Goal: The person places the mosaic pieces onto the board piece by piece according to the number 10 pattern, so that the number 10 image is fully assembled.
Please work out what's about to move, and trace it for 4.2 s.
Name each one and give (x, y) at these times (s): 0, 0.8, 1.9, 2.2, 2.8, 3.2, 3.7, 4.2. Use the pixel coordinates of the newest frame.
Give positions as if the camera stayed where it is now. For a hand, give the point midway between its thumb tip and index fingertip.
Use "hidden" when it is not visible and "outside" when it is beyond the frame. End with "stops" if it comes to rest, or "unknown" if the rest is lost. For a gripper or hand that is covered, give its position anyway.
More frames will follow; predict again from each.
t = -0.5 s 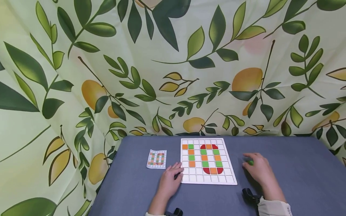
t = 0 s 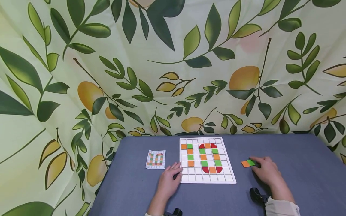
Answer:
green square mosaic tile: (251, 163) (250, 159) (191, 170) stops
orange square mosaic tile: (245, 164) (245, 164) (245, 164) (245, 164) (243, 164) (240, 164) (202, 170) (198, 171)
right hand: (255, 163) (253, 162) (194, 172) (208, 169) (246, 165) (243, 166) (205, 172) (201, 172)

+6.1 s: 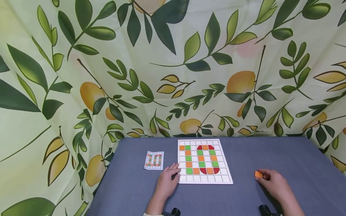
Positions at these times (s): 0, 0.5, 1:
orange square mosaic tile: (258, 175) (241, 170) hidden
right hand: (260, 177) (242, 172) unknown

